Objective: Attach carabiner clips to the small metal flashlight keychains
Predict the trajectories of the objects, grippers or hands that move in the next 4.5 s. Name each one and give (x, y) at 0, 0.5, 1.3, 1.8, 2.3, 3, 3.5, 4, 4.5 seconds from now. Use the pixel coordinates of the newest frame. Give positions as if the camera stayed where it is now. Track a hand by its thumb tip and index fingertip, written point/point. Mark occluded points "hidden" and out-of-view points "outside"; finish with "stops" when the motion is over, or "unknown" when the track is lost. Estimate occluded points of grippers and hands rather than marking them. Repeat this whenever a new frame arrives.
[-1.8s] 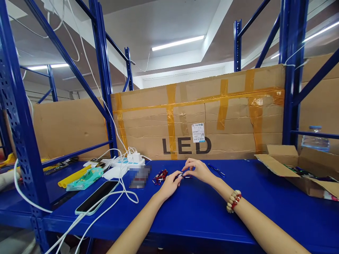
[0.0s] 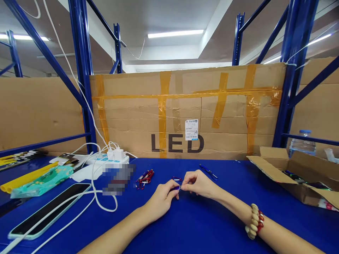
small blue metal flashlight keychain: (176, 188) (176, 186) (177, 191) (175, 188) (171, 178) (170, 177) (174, 178) (175, 179) (176, 182)
left hand: (178, 190)/(181, 193) (177, 188)/(180, 188) (180, 193)/(179, 196) (178, 189)/(179, 189) (174, 178)/(176, 176) (175, 178)/(175, 174) (178, 179)/(180, 180) (181, 181)/(181, 185) (182, 185)/(182, 185)
right hand: (179, 187)/(183, 189) (177, 185)/(181, 191) (182, 191)/(183, 191) (178, 186)/(182, 193) (182, 182)/(179, 179) (186, 183)/(183, 182) (182, 173)/(180, 172) (180, 178)/(180, 174) (181, 178)/(181, 176)

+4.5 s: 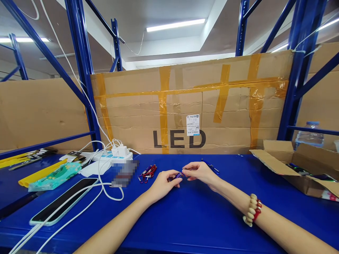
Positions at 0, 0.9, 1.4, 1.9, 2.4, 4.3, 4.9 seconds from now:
small blue metal flashlight keychain: (177, 176) (178, 176) (179, 183) (176, 173) (169, 169) (160, 161) (167, 167)
left hand: (183, 179)/(183, 178) (182, 178)/(182, 184) (181, 184)/(182, 191) (179, 175)/(182, 175) (172, 167)/(174, 170) (159, 161)/(165, 164) (172, 169)/(173, 168)
right hand: (181, 171)/(182, 170) (182, 175)/(181, 176) (181, 182)/(184, 184) (179, 173)/(180, 177) (182, 177)/(180, 177) (149, 152)/(151, 154) (170, 163)/(171, 168)

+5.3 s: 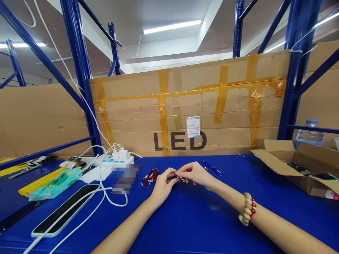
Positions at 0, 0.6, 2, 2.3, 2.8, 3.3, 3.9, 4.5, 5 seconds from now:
small blue metal flashlight keychain: (173, 176) (168, 176) (172, 175) (172, 175) (168, 171) (170, 174) (173, 178) (166, 170) (166, 170)
left hand: (179, 179)/(179, 177) (176, 176)/(172, 174) (179, 179)/(181, 175) (178, 178)/(180, 173) (173, 172)/(174, 169) (179, 178)/(174, 176) (182, 183)/(181, 177) (172, 171)/(171, 168) (173, 172)/(172, 168)
right hand: (175, 174)/(176, 177) (187, 188)/(186, 183) (179, 176)/(176, 173) (179, 176)/(177, 174) (180, 176)/(178, 172) (185, 190)/(183, 188) (179, 176)/(177, 176) (183, 178)/(181, 176) (186, 179)/(184, 179)

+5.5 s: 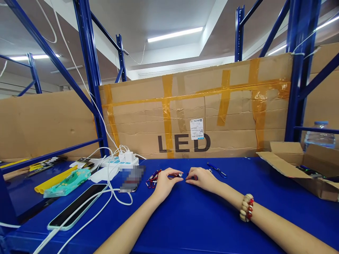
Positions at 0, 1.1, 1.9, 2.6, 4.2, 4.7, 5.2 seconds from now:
left hand: (183, 178)/(183, 173) (182, 174)/(182, 172) (183, 175)/(184, 175) (184, 176)/(185, 175) (177, 175)/(179, 173) stops
right hand: (187, 181)/(186, 181) (192, 163)/(190, 163) (188, 167)/(186, 165) (185, 171)/(184, 171) unknown

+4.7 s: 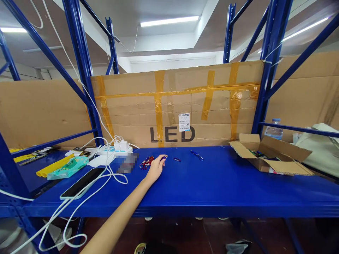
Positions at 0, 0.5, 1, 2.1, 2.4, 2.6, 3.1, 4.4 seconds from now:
small red carabiner clip: (177, 159) (177, 159) (178, 159) (174, 158) (174, 156) (173, 157) (169, 160) (168, 163)
left hand: (165, 158)/(167, 157) (165, 159)/(167, 158) (165, 159)/(167, 159) (165, 158)/(166, 158) (164, 157)/(166, 158) (164, 157)/(164, 159) (165, 159)/(163, 161) (166, 160)/(163, 163)

